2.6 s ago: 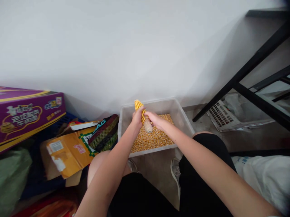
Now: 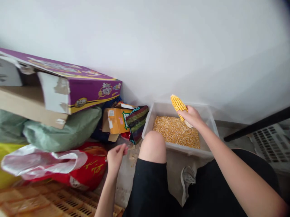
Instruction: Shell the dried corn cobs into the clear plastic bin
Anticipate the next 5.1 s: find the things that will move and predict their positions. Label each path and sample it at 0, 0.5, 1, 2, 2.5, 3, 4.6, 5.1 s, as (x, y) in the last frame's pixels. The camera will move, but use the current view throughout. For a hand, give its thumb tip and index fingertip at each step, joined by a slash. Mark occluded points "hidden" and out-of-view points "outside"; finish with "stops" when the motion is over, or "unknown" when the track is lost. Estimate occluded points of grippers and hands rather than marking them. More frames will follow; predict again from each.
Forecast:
dried yellow corn cob: (181, 110) (178, 113) (179, 114) (189, 104) (192, 106) (192, 107) (190, 109) (193, 107)
left hand: (126, 145)/(127, 148) (65, 158)/(53, 166) (88, 135)/(92, 129) (188, 109)/(186, 102) (192, 108)/(191, 101) (191, 106)/(190, 101) (197, 113)/(190, 103) (190, 110)/(191, 106)
right hand: (178, 113)/(182, 111) (174, 116)/(179, 115) (180, 106)/(176, 112) (189, 101)/(187, 102) unknown

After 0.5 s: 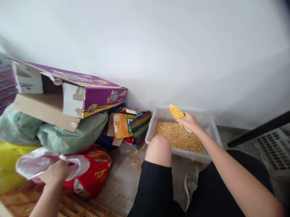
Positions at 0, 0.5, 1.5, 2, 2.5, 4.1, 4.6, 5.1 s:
dried yellow corn cob: (180, 118) (182, 118) (191, 109) (194, 110) (194, 111) (192, 114) (195, 112) (196, 109)
left hand: (75, 158)/(64, 166) (99, 136)/(102, 131) (190, 113)/(188, 107) (194, 112)/(193, 106) (193, 110)/(192, 106) (198, 117)/(191, 108) (192, 114)/(193, 111) (192, 110)/(193, 112)
right hand: (177, 120)/(181, 119) (183, 110)/(179, 116) (191, 106)/(189, 107) unknown

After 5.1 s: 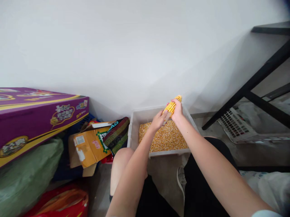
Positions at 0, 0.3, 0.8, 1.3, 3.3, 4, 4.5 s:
dried yellow corn cob: (171, 108) (169, 109) (168, 110) (170, 111) (170, 113) (167, 114) (167, 116)
left hand: (168, 110)/(169, 111) (171, 113)/(170, 112) (172, 115)/(169, 113) (168, 116)/(164, 110) (170, 113)/(173, 118) (171, 116)/(169, 120) (172, 122)/(167, 121)

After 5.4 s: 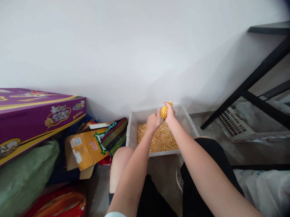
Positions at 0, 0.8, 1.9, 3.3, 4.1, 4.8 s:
dried yellow corn cob: (164, 113) (162, 115) (163, 116) (164, 115) (166, 116) (161, 121)
left hand: (160, 110)/(161, 119) (158, 109)/(161, 117) (158, 108)/(159, 115) (159, 114)/(160, 119) (168, 113)/(167, 119) (158, 124)/(160, 119)
right hand: (164, 103)/(165, 106) (161, 107)/(163, 107) (164, 105)/(165, 105) (168, 107)/(168, 109) (169, 105)/(168, 106) (166, 128)/(163, 120)

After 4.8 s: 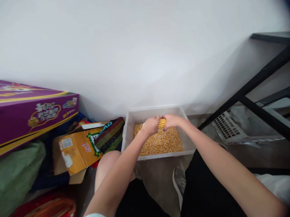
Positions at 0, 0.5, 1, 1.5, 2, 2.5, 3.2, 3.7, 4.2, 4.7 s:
dried yellow corn cob: (160, 123) (159, 127) (157, 128) (158, 125) (158, 129) (157, 126) (162, 129) (159, 124) (156, 125) (158, 126)
left hand: (157, 126)/(160, 121) (154, 132)/(155, 126) (153, 135)/(156, 129) (156, 130)/(157, 122) (154, 135)/(157, 128) (157, 133)/(155, 123) (163, 134)/(164, 127) (157, 121)/(156, 121) (156, 115)/(151, 122) (155, 115)/(155, 122)
right hand: (166, 131)/(162, 122) (165, 133)/(164, 128) (165, 129)/(162, 125) (164, 127)/(162, 123) (164, 130)/(161, 126) (165, 127)/(163, 123) (169, 135)/(164, 129) (166, 133)/(164, 127) (160, 135)/(160, 129) (164, 135)/(163, 129)

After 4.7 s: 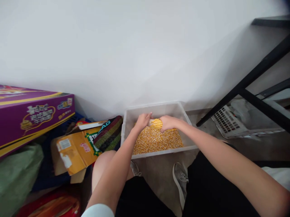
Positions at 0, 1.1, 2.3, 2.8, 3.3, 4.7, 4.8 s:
left hand: (152, 112)/(152, 120) (152, 111)/(149, 119) (155, 115)/(152, 122) (154, 119)/(156, 119) (153, 117)/(155, 117) (157, 118)/(153, 125) (156, 118)/(153, 126)

